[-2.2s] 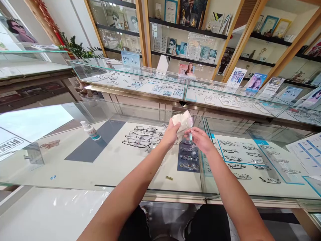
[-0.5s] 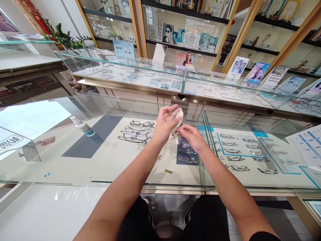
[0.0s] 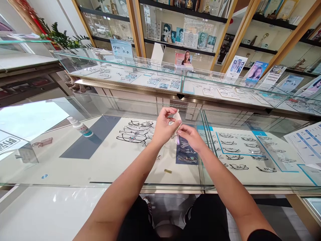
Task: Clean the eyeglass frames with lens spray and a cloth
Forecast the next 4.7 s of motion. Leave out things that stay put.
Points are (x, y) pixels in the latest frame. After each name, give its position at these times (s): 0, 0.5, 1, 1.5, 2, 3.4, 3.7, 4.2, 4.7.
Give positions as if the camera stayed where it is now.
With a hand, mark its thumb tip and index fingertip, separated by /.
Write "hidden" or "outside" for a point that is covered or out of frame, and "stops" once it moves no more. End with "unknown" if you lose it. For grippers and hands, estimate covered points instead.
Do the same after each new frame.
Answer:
thin dark-rimmed eyeglasses: (178, 129) (180, 131) (182, 127) (184, 127) (182, 126) (184, 125) (184, 126) stops
left hand: (183, 121)/(174, 115) (183, 120)/(180, 128) (184, 119)/(183, 119) (184, 119)/(177, 132) (183, 120)/(180, 127) (178, 113)/(182, 112) (181, 117)/(177, 111) (179, 116)/(179, 121) (181, 119)/(184, 119)
right hand: (177, 130)/(178, 135) (179, 131)/(179, 134) (183, 127)/(182, 131) stops

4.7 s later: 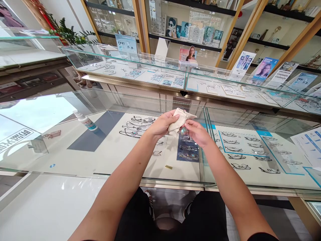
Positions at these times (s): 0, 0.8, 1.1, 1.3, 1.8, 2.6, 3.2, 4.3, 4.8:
thin dark-rimmed eyeglasses: (185, 125) (184, 124) (184, 124) (183, 124) (183, 125) (183, 124) (179, 125) (180, 125) (190, 120)
left hand: (183, 115)/(185, 116) (186, 118)/(185, 117) (187, 117)/(186, 117) (187, 116)/(184, 117) (183, 114)/(184, 115) (181, 111)/(180, 118) (179, 108)/(179, 119) (183, 113)/(181, 119) (180, 109)/(185, 116)
right hand: (184, 124)/(183, 127) (185, 124)/(182, 126) (184, 123)/(182, 126) (183, 124)/(181, 126) (184, 124)/(182, 127) (183, 123)/(181, 127) (179, 126)/(177, 129) (180, 127)/(178, 129) (193, 117)/(192, 119)

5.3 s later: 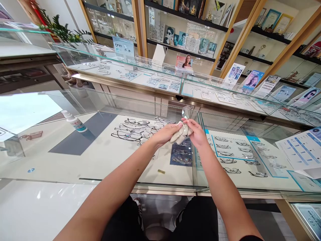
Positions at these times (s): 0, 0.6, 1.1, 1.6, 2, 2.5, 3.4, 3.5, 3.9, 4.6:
cream cleaning cloth: (180, 133) (180, 130) (184, 130) (186, 131) (187, 131) (189, 131) (185, 130) (184, 132) (186, 129) (177, 134)
left hand: (184, 123)/(183, 134) (186, 126)/(186, 131) (189, 134)/(186, 130) (185, 124)/(185, 131) (188, 132)/(185, 131) (186, 130)/(186, 131) (189, 132)/(185, 130) (188, 127)/(183, 131) (186, 127)/(185, 130) (189, 130)/(188, 130)

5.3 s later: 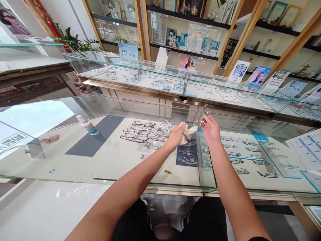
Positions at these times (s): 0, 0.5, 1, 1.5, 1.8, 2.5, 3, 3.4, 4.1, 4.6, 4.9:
thin dark-rimmed eyeglasses: (204, 117) (211, 114) (223, 112) (213, 114) (201, 114) (184, 121) (178, 124) (175, 128) (171, 101) (171, 53) (172, 69)
cream cleaning cloth: (187, 133) (195, 152) (202, 159) (207, 167) (189, 173) stops
left hand: (187, 121)/(188, 131) (207, 149)/(202, 141) (203, 157)/(204, 153) (215, 161)/(213, 155) (197, 167)/(194, 157) (162, 128)/(166, 121) (172, 127)/(177, 113) (172, 131)/(170, 119) (157, 108)/(146, 90) (155, 66)/(116, 7) (162, 80)/(138, 47)
right hand: (205, 118)/(205, 119) (215, 114)/(214, 116) (225, 111)/(224, 114) (216, 111)/(216, 116) (203, 109)/(203, 115) (186, 122)/(185, 125) (182, 126)/(180, 129) (180, 128)/(179, 132) (196, 107)/(196, 97) (201, 68)/(210, 46) (202, 75)/(197, 71)

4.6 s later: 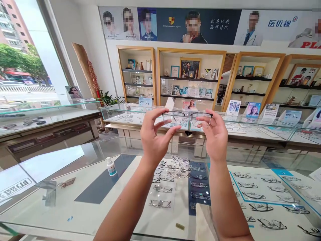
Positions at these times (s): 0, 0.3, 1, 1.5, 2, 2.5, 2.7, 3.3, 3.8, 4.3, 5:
left hand: (180, 127)/(167, 110) (181, 130)/(169, 116) (176, 127)/(165, 115) (178, 128)/(165, 115) (178, 129)/(165, 116) stops
right hand: (203, 123)/(206, 112) (204, 125)/(201, 121) (195, 130)/(199, 116) (192, 130)/(197, 117) (192, 129)/(197, 118) (193, 128)/(198, 116) (193, 128)/(198, 116) (194, 129)/(199, 116) (192, 129)/(196, 118) (191, 130)/(194, 119) (200, 122)/(198, 117)

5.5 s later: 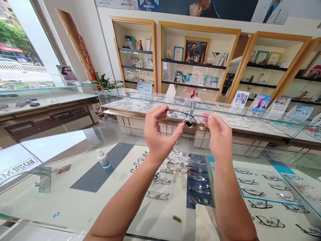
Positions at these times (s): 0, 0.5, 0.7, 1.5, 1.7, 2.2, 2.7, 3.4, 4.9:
thin dark-rimmed eyeglasses: (187, 118) (187, 119) (187, 118) (188, 128) (187, 128) (186, 135) (143, 150) (165, 168) (184, 175)
left hand: (183, 124)/(169, 107) (185, 125)/(169, 107) (183, 123)/(169, 106) (182, 131)/(178, 111) (181, 132)/(179, 111) (183, 140)/(186, 120) (145, 155)/(149, 155) (160, 175)/(159, 176) (178, 179)/(177, 178)
right hand: (210, 116)/(202, 115) (210, 115)/(201, 115) (208, 116)/(200, 115) (195, 126)/(193, 130) (195, 128)/(194, 130) (189, 137)/(190, 136) (148, 154)/(149, 156) (190, 176)/(191, 175) unknown

